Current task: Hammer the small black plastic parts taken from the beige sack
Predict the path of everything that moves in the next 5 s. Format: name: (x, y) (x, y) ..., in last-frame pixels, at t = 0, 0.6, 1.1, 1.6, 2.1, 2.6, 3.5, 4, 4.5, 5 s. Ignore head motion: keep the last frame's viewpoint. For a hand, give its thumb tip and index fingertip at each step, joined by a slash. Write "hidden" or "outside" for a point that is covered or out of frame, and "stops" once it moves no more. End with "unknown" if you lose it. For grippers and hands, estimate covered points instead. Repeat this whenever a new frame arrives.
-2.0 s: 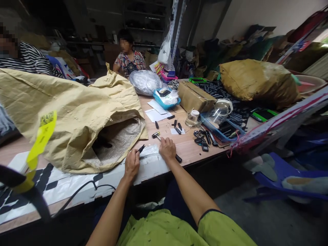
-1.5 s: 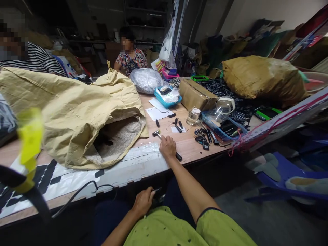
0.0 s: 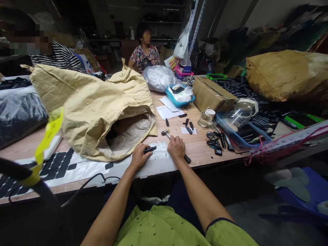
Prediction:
small hammer with black handle: (174, 144) (163, 150) (161, 153) (175, 143) (174, 145) (175, 144) (176, 146) (175, 144) (174, 144) (169, 141)
small black plastic part: (150, 149) (153, 149) (152, 150) (152, 148) (163, 169) hidden hidden hidden hidden hidden
small black plastic part: hidden hidden hidden hidden hidden hidden hidden (126, 142) (151, 148) (151, 148)
left hand: (150, 152)/(150, 148) (152, 153)/(153, 149) (152, 152)/(153, 149) (150, 149)/(152, 148) (159, 171)/(162, 168) unknown
right hand: (171, 142)/(170, 137) (166, 153)/(160, 147) (164, 157)/(157, 150) (173, 141)/(170, 137) (171, 141)/(169, 137) (172, 141)/(171, 138) (172, 143)/(171, 139) (171, 142)/(170, 138) (171, 141)/(170, 138) (170, 144)/(166, 140)

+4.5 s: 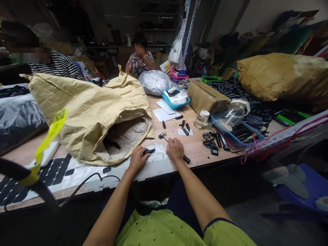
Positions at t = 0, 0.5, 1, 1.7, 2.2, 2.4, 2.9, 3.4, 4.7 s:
small hammer with black handle: (172, 146) (167, 143) (157, 157) (175, 146) (175, 146) (175, 146) (175, 146) (174, 147) (157, 157)
small black plastic part: (149, 151) (149, 151) (150, 151) (150, 151) (162, 186) (159, 190) hidden hidden hidden
small black plastic part: (115, 145) (115, 145) (115, 145) (115, 145) (115, 145) (115, 145) (122, 145) (127, 146) (151, 151)
left hand: (148, 154)/(149, 151) (148, 154)/(148, 151) (149, 153)/(150, 152) (148, 154)/(149, 152) (158, 186)/(160, 182) (157, 195)/(159, 189) (123, 148)/(127, 143) (123, 148)/(127, 145) (150, 152)/(151, 151)
right hand: (169, 143)/(168, 140) (167, 146)/(163, 142) (159, 158)/(154, 153) (173, 144)/(170, 140) (172, 143)/(171, 140) (172, 143)/(171, 140) (172, 143)/(171, 140) (172, 144)/(170, 140) (159, 159)/(153, 153)

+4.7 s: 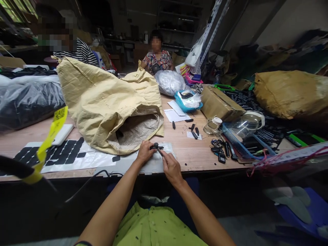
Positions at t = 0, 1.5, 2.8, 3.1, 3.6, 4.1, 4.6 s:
small hammer with black handle: (162, 155) (184, 148) (182, 147) (182, 148) (181, 147) (172, 150) (163, 156)
left hand: (155, 149)/(156, 149) (155, 149)/(156, 148) (126, 133)/(123, 135) (130, 138)/(131, 135) (153, 150)/(154, 146) (154, 152)/(155, 149) (154, 152)/(155, 150)
right hand: (164, 157)/(159, 150) (181, 144)/(179, 140) (179, 144)/(179, 140) (179, 144)/(179, 140) (179, 144)/(178, 140) (173, 151)/(169, 145) (165, 157)/(160, 150)

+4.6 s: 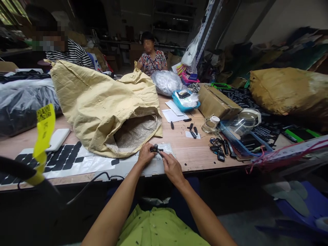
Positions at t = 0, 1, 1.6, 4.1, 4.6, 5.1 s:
small hammer with black handle: (162, 156) (178, 147) stops
left hand: (154, 152)/(155, 150) (154, 151)/(155, 149) (155, 152)/(157, 154) (74, 111)/(81, 111) (72, 108)/(77, 106) unknown
right hand: (165, 158)/(159, 151) (176, 143)/(174, 138) stops

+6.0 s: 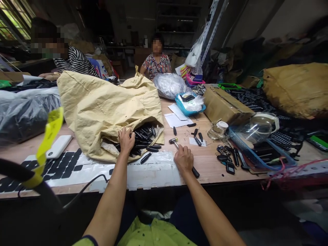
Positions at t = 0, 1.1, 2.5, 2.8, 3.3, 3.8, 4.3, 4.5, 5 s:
small hammer with black handle: (182, 155) (181, 154) (182, 153) (182, 154) (182, 152) (181, 153) (165, 165) (164, 167) (170, 161)
small black plastic part: (146, 158) (146, 158) (147, 159) (147, 159) (153, 159) stops
left hand: (133, 132)/(132, 128) (143, 160)/(145, 156) (144, 160)/(145, 159) (145, 160)/(145, 158) (150, 160)/(151, 158) (152, 159)/(153, 157) stops
right hand: (179, 151)/(178, 146) (179, 150)/(178, 146) (179, 150)/(178, 146) (179, 150)/(178, 146) (179, 150)/(178, 145) (180, 150)/(178, 145) (168, 169)/(161, 161) (166, 169)/(159, 161) (173, 164)/(167, 156)

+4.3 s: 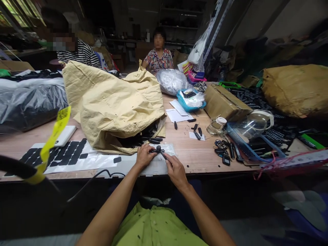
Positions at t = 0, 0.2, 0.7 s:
right hand: (167, 161)/(161, 153) (166, 161)/(160, 154) (172, 156)/(167, 149)

